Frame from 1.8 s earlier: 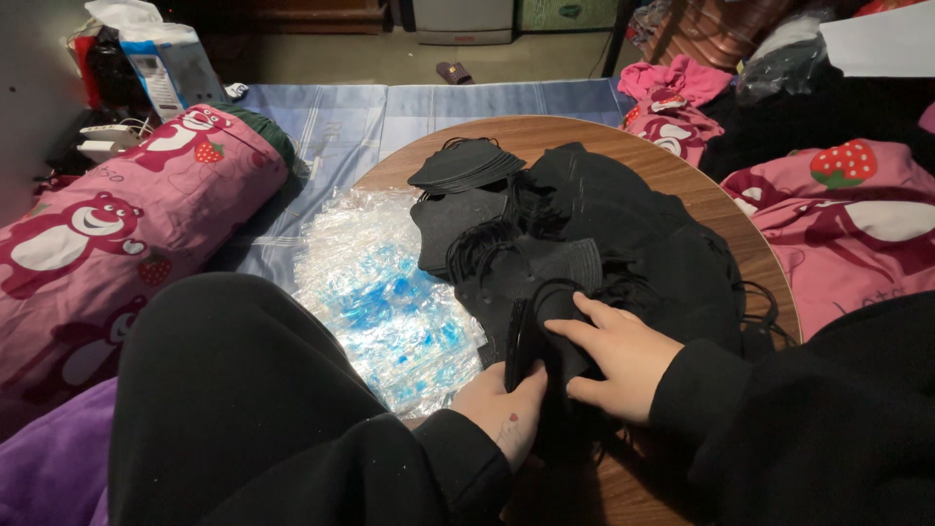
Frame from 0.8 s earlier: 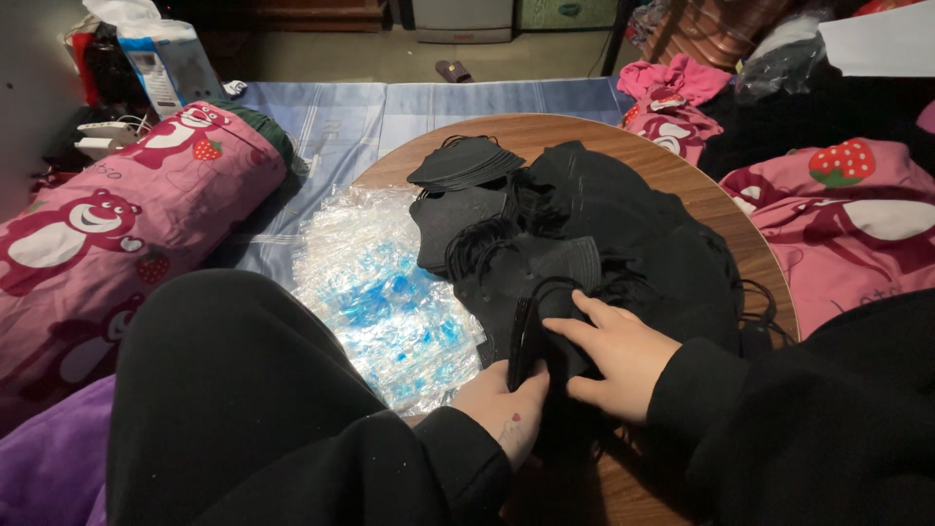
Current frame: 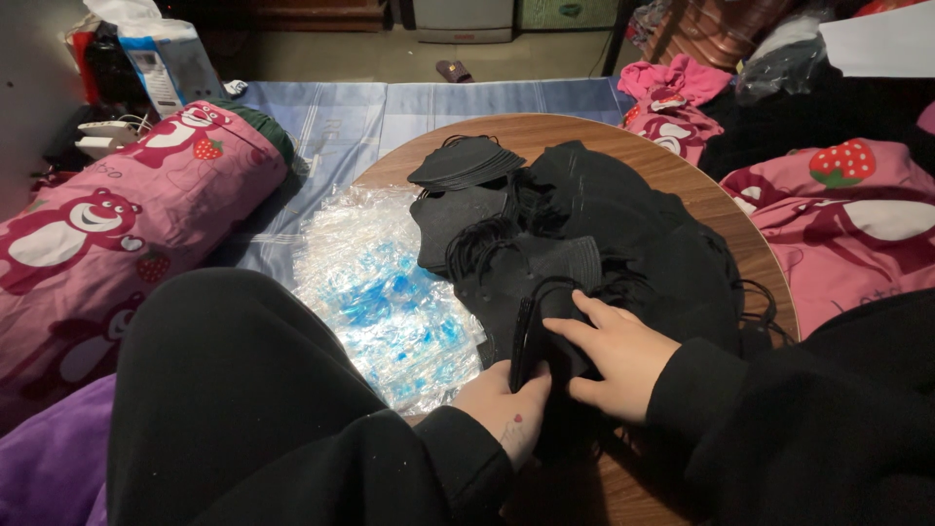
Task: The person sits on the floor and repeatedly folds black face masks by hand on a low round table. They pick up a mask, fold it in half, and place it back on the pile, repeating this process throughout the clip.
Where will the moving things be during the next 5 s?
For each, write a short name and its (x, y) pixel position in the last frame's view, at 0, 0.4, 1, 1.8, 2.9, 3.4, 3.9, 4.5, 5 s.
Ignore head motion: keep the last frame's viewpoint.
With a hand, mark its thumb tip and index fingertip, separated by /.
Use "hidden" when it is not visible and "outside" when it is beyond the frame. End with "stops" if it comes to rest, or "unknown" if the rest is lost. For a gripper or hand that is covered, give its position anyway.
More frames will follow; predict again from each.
left hand: (541, 371)/(532, 389) (544, 370)/(532, 391) (547, 375)/(535, 395) (551, 381)/(533, 398) (551, 387)/(532, 399) (553, 387)/(531, 397) (552, 391)/(531, 397) stops

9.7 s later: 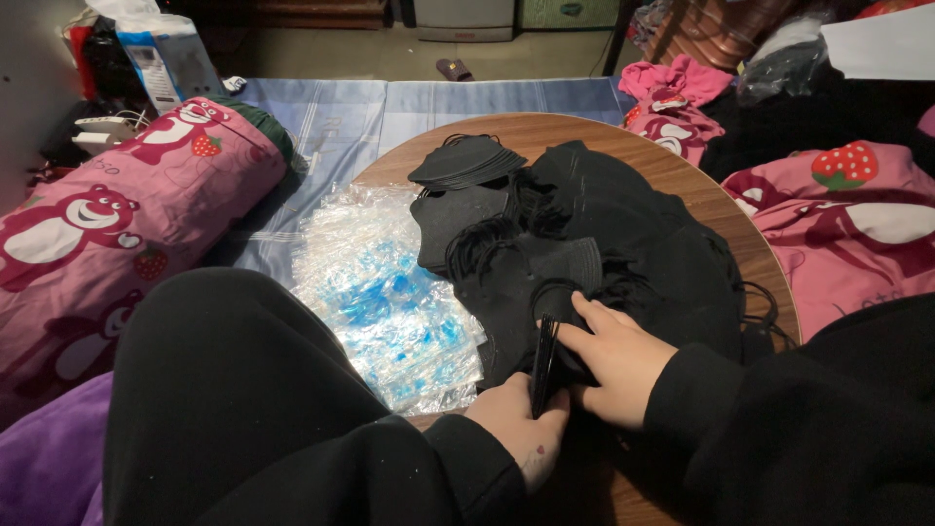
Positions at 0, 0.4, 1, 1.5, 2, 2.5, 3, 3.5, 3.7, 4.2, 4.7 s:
stack of black face masks: (544, 367) (543, 368) (545, 367) (545, 367) (545, 369) (545, 369) (544, 369) (545, 369) (544, 367) (537, 356) (518, 339)
left hand: (559, 403)/(535, 410) (559, 402)/(533, 409) (561, 402)/(534, 412) (560, 406)/(536, 413) (561, 407)/(536, 416) (558, 409)/(535, 415) (559, 407)/(536, 413) (558, 406)/(535, 411) (558, 403)/(536, 407) (547, 387)/(531, 406) (523, 359)/(522, 371)
right hand: (588, 393)/(553, 326) (587, 393)/(551, 324) (588, 393)/(550, 324) (587, 393)/(547, 322) (589, 394)/(547, 323) (590, 393)/(548, 323) (591, 394)/(545, 323) (587, 393)/(543, 323) (588, 393)/(544, 323) (589, 391)/(547, 326) (582, 360)/(573, 328)

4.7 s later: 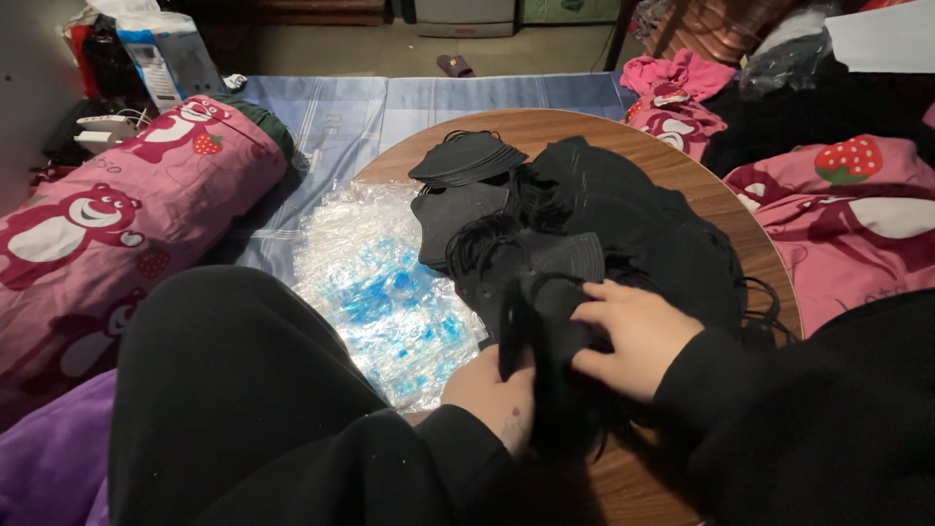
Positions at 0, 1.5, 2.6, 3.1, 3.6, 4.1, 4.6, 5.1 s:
stack of black face masks: (519, 336) (540, 329) (537, 330) (536, 329) (535, 330) (520, 327) (482, 312) (443, 305)
left hand: (523, 355)/(522, 368) (513, 375)/(522, 338) (539, 369)/(522, 345) (538, 368)/(521, 347) (535, 367)/(522, 349) (528, 332)/(530, 348) (445, 288)/(492, 336) (410, 286)/(470, 329)
right hand: (583, 357)/(574, 325) (527, 347)/(536, 275) (533, 355)/(522, 287) (532, 352)/(523, 288) (531, 353)/(523, 290) (549, 327)/(540, 288) (591, 304)/(596, 280) (578, 371)/(564, 315)

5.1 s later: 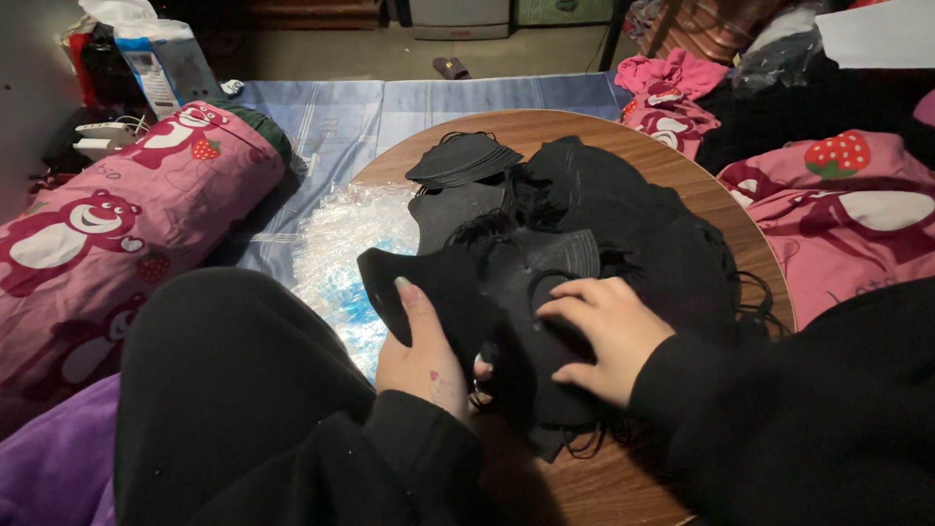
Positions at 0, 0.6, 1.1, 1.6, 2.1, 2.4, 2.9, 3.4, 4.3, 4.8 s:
stack of black face masks: (431, 302) (422, 301) (439, 305) (456, 307) (498, 332) (515, 341) (530, 334) (530, 334) (516, 336) (488, 318)
single black face mask: (562, 336) (564, 340) (601, 302) (596, 293) (601, 248) (556, 293) (535, 319) (534, 323) hidden hidden
left hand: (397, 284)/(459, 326) (399, 284)/(455, 324) (425, 285)/(472, 327) (450, 294)/(487, 335) (477, 301)/(505, 345) (519, 313)/(529, 348) (546, 333)/(552, 358) (535, 333)/(540, 364) (505, 320)/(507, 356) (452, 291)/(486, 340)
right hand: (569, 367)/(554, 312) (558, 333)/(549, 261) (593, 295)/(599, 249) (613, 263)/(618, 240) (648, 216)/(645, 211) (580, 268)/(586, 240) (558, 300)/(536, 273) (551, 308)/(532, 279) (553, 341)/(541, 265) (593, 338)/(588, 279)

